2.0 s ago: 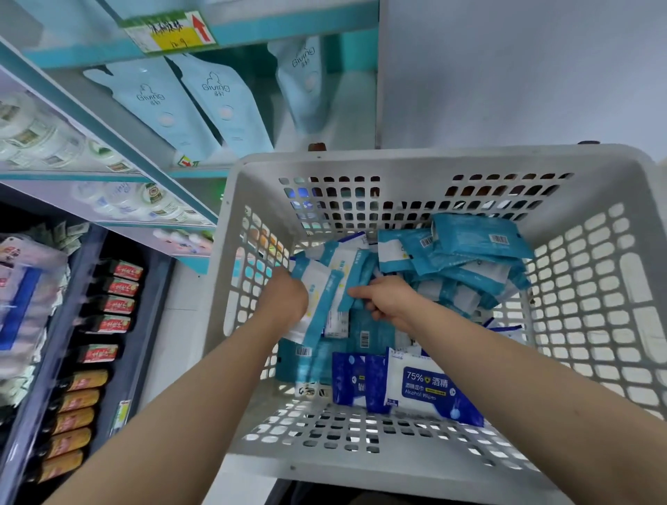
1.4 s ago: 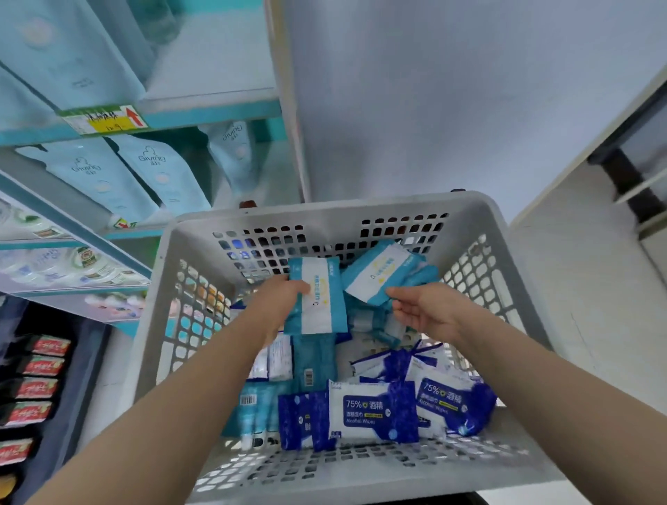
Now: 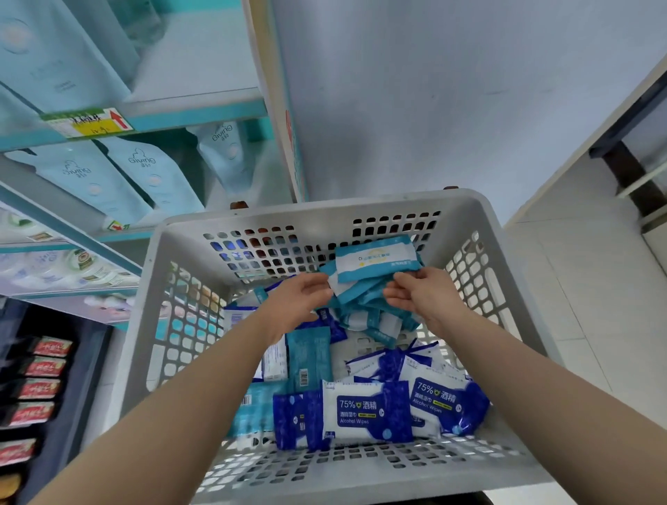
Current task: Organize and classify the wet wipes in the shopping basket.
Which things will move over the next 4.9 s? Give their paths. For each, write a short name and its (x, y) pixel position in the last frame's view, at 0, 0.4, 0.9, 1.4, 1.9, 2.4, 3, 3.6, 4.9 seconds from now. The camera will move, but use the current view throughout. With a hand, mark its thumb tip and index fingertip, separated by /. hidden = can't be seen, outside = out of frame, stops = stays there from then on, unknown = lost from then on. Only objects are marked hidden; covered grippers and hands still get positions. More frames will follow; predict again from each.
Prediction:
teal wet wipes pack: (253, 408) (253, 408) (253, 408) (244, 430) (240, 431) (245, 325) (363, 266) (367, 261) (377, 260)
teal wet wipes pack: (308, 357) (308, 357) (308, 357) (303, 370) (307, 367) (351, 304) (389, 289) hidden hidden
blue and white alcohol wipes pack: (240, 318) (240, 318) (240, 318) (240, 318) (240, 318) hidden hidden hidden (269, 359)
left hand: (331, 292)/(329, 276) (323, 302)/(320, 297) (264, 388)/(268, 367) (266, 406)/(269, 392) (261, 417)/(263, 400) (244, 299)/(247, 283) (355, 260)/(360, 240) (343, 265)/(324, 241) (271, 367)/(251, 338)
right hand: (396, 275)/(393, 276) (379, 304)/(380, 315) (308, 352)/(305, 325) (313, 361)/(315, 352) (313, 371)/(317, 367) (366, 292)/(365, 284) (394, 242)/(395, 240) (399, 253)/(403, 250) (311, 331)/(317, 324)

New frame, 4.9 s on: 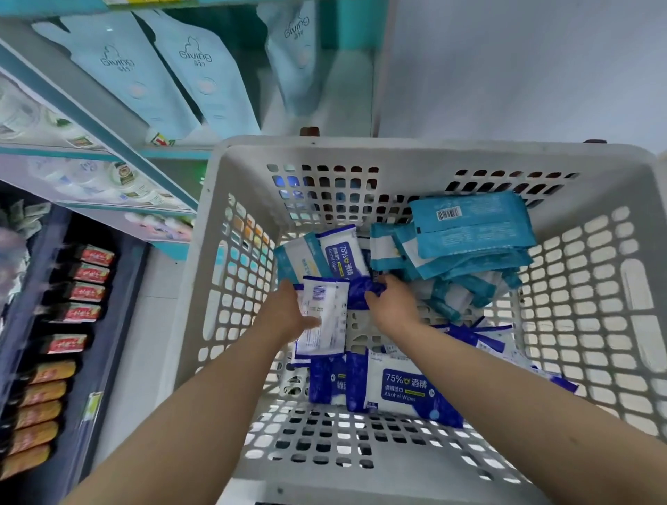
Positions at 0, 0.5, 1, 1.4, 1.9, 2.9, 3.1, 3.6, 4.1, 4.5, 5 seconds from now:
teal wet wipes pack: (302, 257) (302, 257) (302, 257) (302, 257) (297, 254) (314, 262) (313, 263) (313, 263) (314, 245) (392, 248) (524, 232)
teal wet wipes pack: hidden hidden hidden hidden hidden hidden hidden hidden (312, 287) (344, 311) (430, 229)
blue and white alcohol wipes pack: (323, 315) (310, 298) (299, 318) (296, 362) (293, 357) stops
blue and white alcohol wipes pack: (345, 262) (341, 266) (353, 362) (353, 390) stops
blue and white alcohol wipes pack: hidden hidden (329, 272) (329, 272) (326, 270) (360, 312) (353, 309) (336, 353) stops
left hand: (322, 322)/(301, 288) (299, 298)/(289, 272) (286, 309)/(287, 286) (302, 335)/(286, 308) (296, 275)/(283, 263) (309, 275)/(290, 269) (297, 275)/(289, 278) (303, 265)/(291, 269) (312, 255)/(306, 252) (374, 282)/(360, 253) (428, 221)/(424, 215)
right hand: (368, 290)/(374, 283) (349, 291)/(354, 290) (384, 359)/(366, 316) (359, 351)/(361, 330) (330, 282)/(336, 264) (369, 304)/(366, 298) (370, 307)/(364, 296) (338, 284)/(347, 277) (329, 262)/(331, 260) (391, 251)/(412, 252) (539, 232)/(530, 240)

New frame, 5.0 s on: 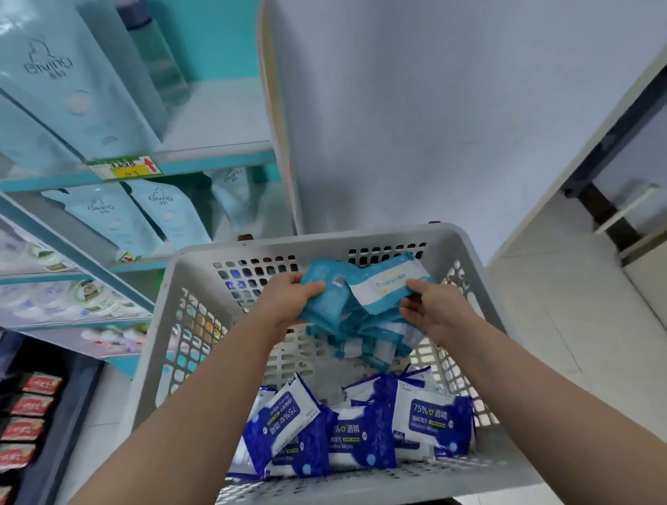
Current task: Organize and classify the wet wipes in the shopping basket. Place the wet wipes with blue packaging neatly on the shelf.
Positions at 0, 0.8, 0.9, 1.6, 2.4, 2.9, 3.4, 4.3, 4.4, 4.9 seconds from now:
teal wet wipes pack: (331, 292) (380, 270) (386, 272) (394, 278) (394, 278) (394, 278) (394, 278) (394, 278) (394, 278) hidden
blue and white alcohol wipes pack: (282, 421) (282, 421) (282, 421) (282, 421) (286, 403) (289, 393) (268, 423) (214, 360) (192, 354) outside
blue and white alcohol wipes pack: hidden hidden hidden hidden hidden hidden hidden (241, 356) (223, 345) outside
bunch of blue and white alcohol wipes packs: (431, 419) (431, 419) (431, 419) (431, 419) (434, 415) (387, 388) (369, 399) (309, 397) (302, 365) outside
left hand: (325, 285)/(322, 282) (369, 270)/(358, 262) (363, 273)/(345, 261) (361, 295)/(334, 274) (355, 421)/(352, 407) (290, 372)/(286, 360) (264, 424)/(261, 398) (216, 360)/(213, 350) (194, 353)/(192, 343) outside
right hand: (403, 283)/(402, 290) (394, 276)/(396, 281) (400, 279)/(402, 284) (413, 305)/(424, 305) (421, 403)/(430, 394) (371, 361)/(374, 365) (353, 388)/(356, 380) (299, 394)/(308, 386) (292, 360)/(301, 358) outside

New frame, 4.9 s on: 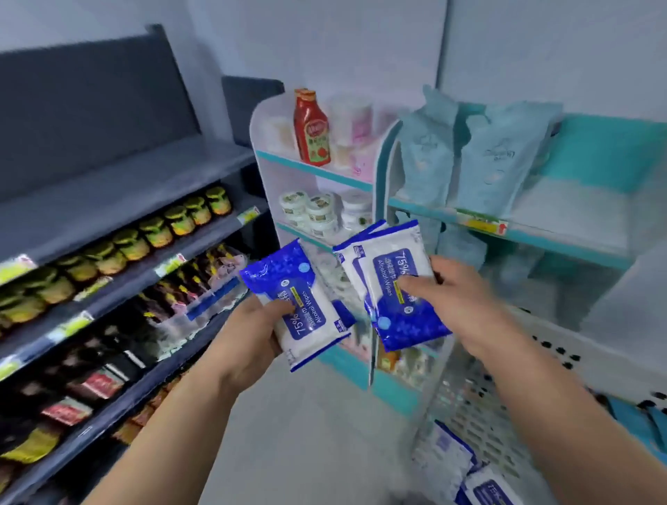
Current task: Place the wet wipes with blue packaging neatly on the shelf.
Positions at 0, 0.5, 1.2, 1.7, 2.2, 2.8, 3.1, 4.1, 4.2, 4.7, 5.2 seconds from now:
blue and white alcohol wipes pack: (297, 304) outside outside outside outside outside outside outside outside outside outside
blue and white alcohol wipes pack: (339, 315) (22, 296) outside outside outside outside outside outside outside outside outside
bunch of blue and white alcohol wipes packs: (396, 283) (64, 240) outside outside outside outside outside outside outside outside outside
left hand: (294, 310)/(307, 293) outside outside outside outside outside outside outside outside outside outside
right hand: (397, 280)/(396, 278) (82, 233)/(78, 232) outside outside outside outside outside outside outside outside outside

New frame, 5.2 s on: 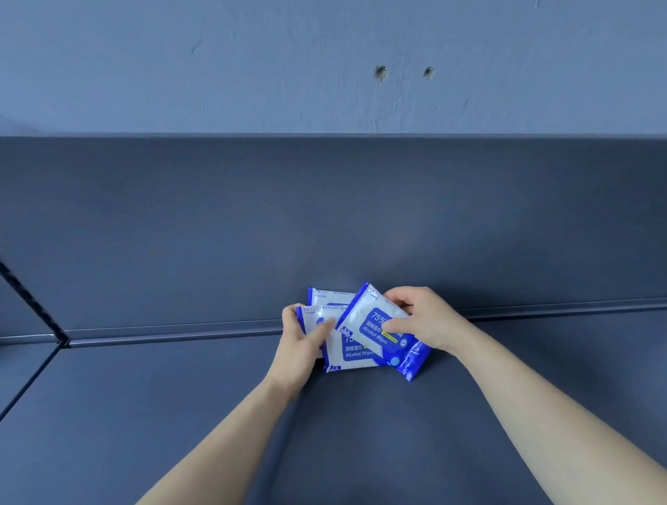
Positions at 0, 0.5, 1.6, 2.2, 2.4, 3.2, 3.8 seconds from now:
blue and white alcohol wipes pack: (329, 296) (335, 298) (350, 298) stops
blue and white alcohol wipes pack: (313, 318) (300, 321) (349, 308) (354, 311) (351, 316) hidden hidden
bunch of blue and white alcohol wipes packs: (380, 331) (371, 335) (352, 337) (353, 345) stops
left hand: (329, 318)/(318, 316) (317, 327)/(303, 311) (342, 351)/(320, 316) (335, 350)/(305, 309) (350, 375)/(348, 353) unknown
right hand: (388, 328)/(379, 315) (386, 331)/(375, 318) (357, 349)/(380, 310) (376, 365)/(406, 321) (414, 378)/(434, 345) unknown

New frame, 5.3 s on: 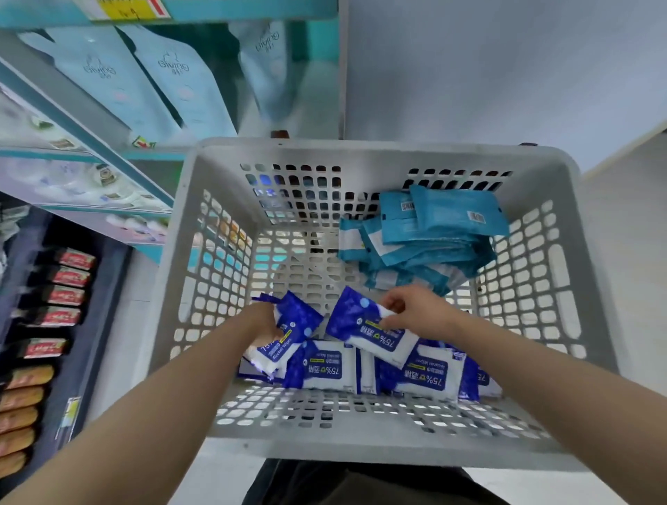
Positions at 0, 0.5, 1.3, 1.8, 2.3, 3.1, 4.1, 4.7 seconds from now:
blue and white alcohol wipes pack: (283, 333) (302, 323) (55, 308) outside hidden outside outside hidden
bunch of blue and white alcohol wipes packs: (371, 327) (409, 355) (177, 229) outside outside outside stops
left hand: (280, 331)/(269, 320) (306, 318)/(298, 304) (52, 303)/(28, 259) outside unknown
right hand: (377, 325)/(381, 315) (421, 365)/(426, 345) (190, 249)/(176, 207) outside outside outside outside outside

